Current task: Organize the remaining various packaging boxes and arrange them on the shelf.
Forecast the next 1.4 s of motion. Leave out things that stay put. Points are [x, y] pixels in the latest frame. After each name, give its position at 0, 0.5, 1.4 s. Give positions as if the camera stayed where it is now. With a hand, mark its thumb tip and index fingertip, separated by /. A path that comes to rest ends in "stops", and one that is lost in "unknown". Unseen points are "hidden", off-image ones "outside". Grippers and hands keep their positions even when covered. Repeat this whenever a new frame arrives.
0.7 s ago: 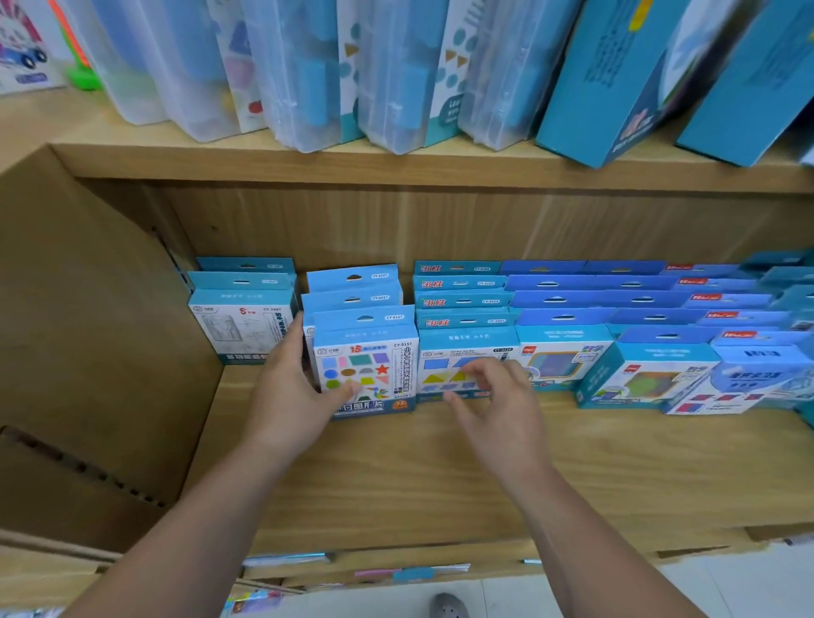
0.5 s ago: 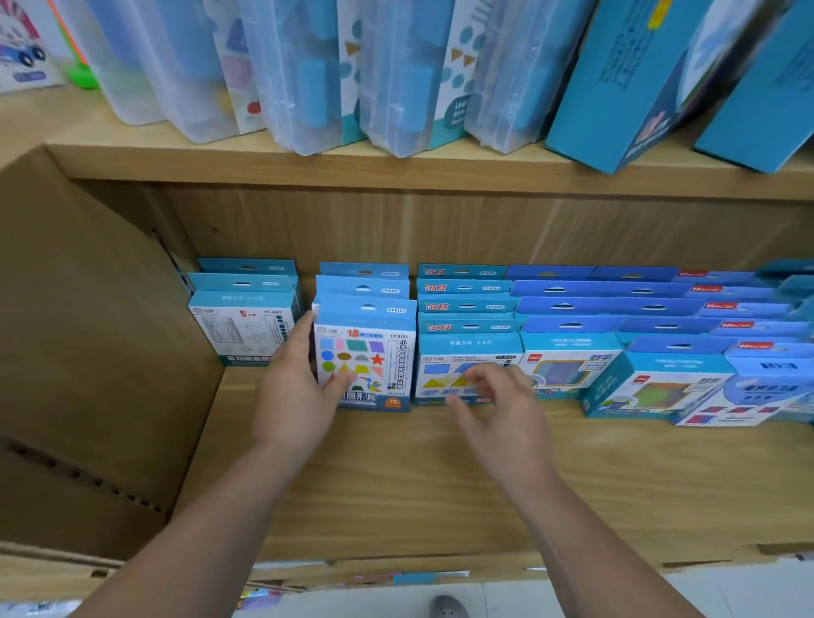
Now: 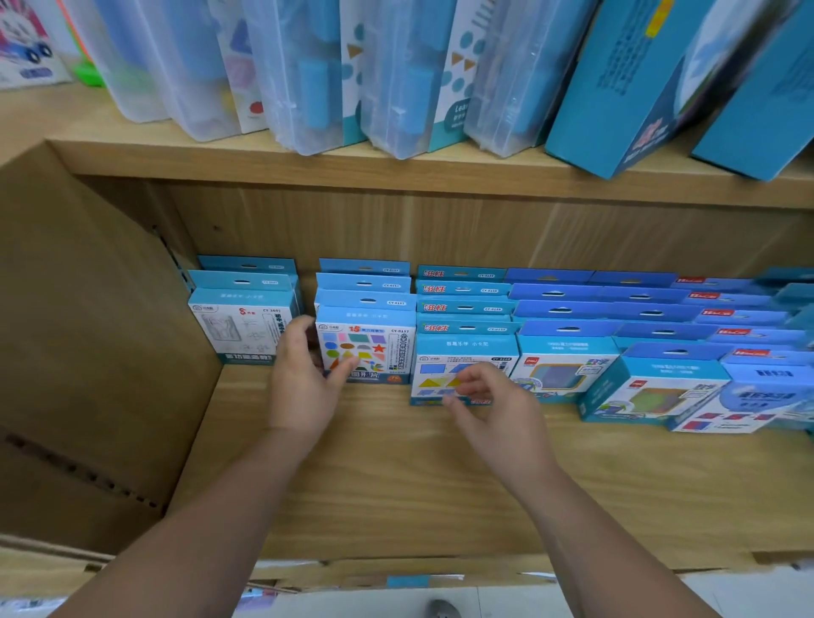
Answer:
left hand: [357, 360]/[319, 321] [310, 371]/[272, 323] [306, 372]/[276, 317]
right hand: [447, 398]/[459, 383] [436, 417]/[444, 387] [435, 422]/[447, 391]

